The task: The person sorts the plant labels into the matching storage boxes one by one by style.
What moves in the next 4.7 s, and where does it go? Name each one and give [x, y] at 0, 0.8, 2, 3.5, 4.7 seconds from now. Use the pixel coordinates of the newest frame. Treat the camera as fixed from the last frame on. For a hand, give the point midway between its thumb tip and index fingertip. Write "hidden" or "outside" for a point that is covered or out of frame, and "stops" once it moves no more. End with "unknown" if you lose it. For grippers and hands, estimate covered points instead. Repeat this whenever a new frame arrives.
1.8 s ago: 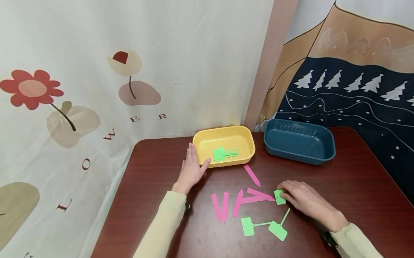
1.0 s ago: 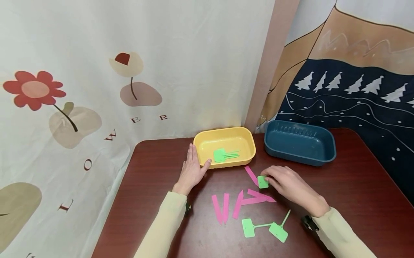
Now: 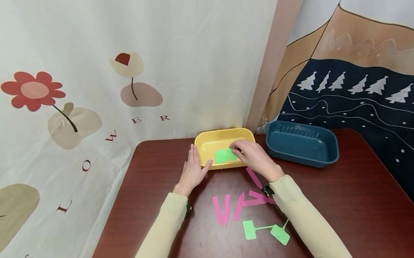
green T-shaped plant label: [232, 154] [221, 154] stops
right hand: [225, 152] [214, 148] [225, 161] [269, 199] [281, 220]

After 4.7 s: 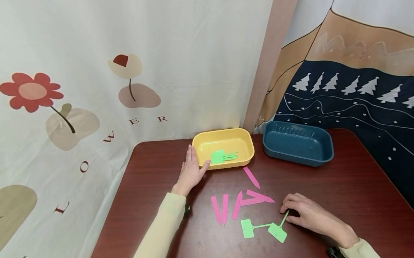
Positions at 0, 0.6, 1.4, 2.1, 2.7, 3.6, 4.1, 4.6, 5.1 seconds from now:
green T-shaped plant label: [278, 231] [273, 223] [271, 215] [268, 207] [261, 188] [240, 158] [230, 152] [221, 151] [218, 153]
right hand: [278, 218] [281, 219] [281, 214] [279, 208] [271, 191] [249, 162] [238, 155] [228, 153] [225, 152]

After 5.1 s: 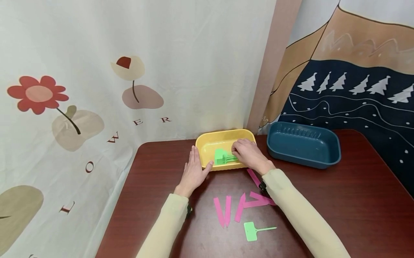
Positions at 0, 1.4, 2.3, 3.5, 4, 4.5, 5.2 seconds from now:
green T-shaped plant label: [252, 231] [252, 231] [252, 231] [252, 231] [253, 230] [252, 228] [251, 220]
right hand: [228, 153] [242, 173] [257, 203] [258, 232] [259, 228] [259, 227] [258, 221]

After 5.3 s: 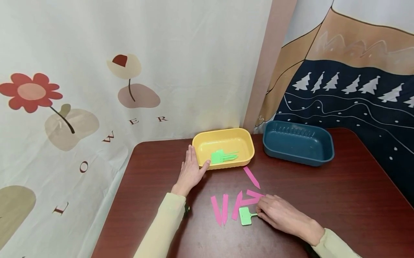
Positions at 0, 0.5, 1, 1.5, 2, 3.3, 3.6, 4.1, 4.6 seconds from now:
green T-shaped plant label: [247, 216] [246, 203] [244, 191] [238, 178] [228, 162] [220, 155] stops
right hand: [253, 217] [252, 205] [251, 195] [245, 181] [235, 165] [224, 154] [228, 155] [242, 161] [258, 170]

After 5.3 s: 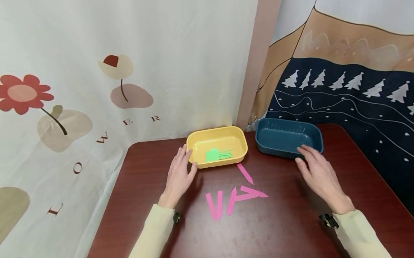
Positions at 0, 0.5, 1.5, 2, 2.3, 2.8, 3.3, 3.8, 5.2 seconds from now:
pink pointed plant label: [245, 173] [245, 173] [245, 173] [245, 173] [245, 173] [245, 173] [248, 175] [249, 178] [246, 182]
dark blue storage box: [289, 139] [289, 139] [287, 145] [278, 147] stops
left hand: [188, 157] [196, 167] [202, 174] [200, 173] [216, 176] [244, 183] [245, 181] [244, 181] [240, 179]
right hand: [292, 155] [314, 143] [315, 144] [305, 146] [305, 145] [307, 145] [306, 145] [304, 144] unknown

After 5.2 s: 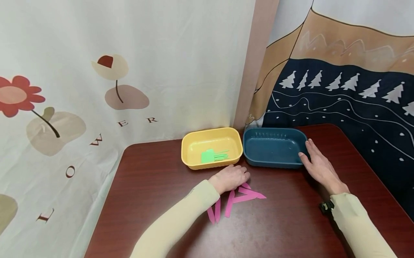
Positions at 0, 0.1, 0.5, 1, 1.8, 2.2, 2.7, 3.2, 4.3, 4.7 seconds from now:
pink pointed plant label: [245, 184] [244, 184] [245, 185] [243, 184] [244, 184] [245, 183] [244, 184] [245, 183] [272, 159] [273, 152]
left hand: [238, 180] [238, 180] [236, 182] [239, 182] [241, 183] [237, 180] [236, 180] [238, 183] [264, 161] [265, 154]

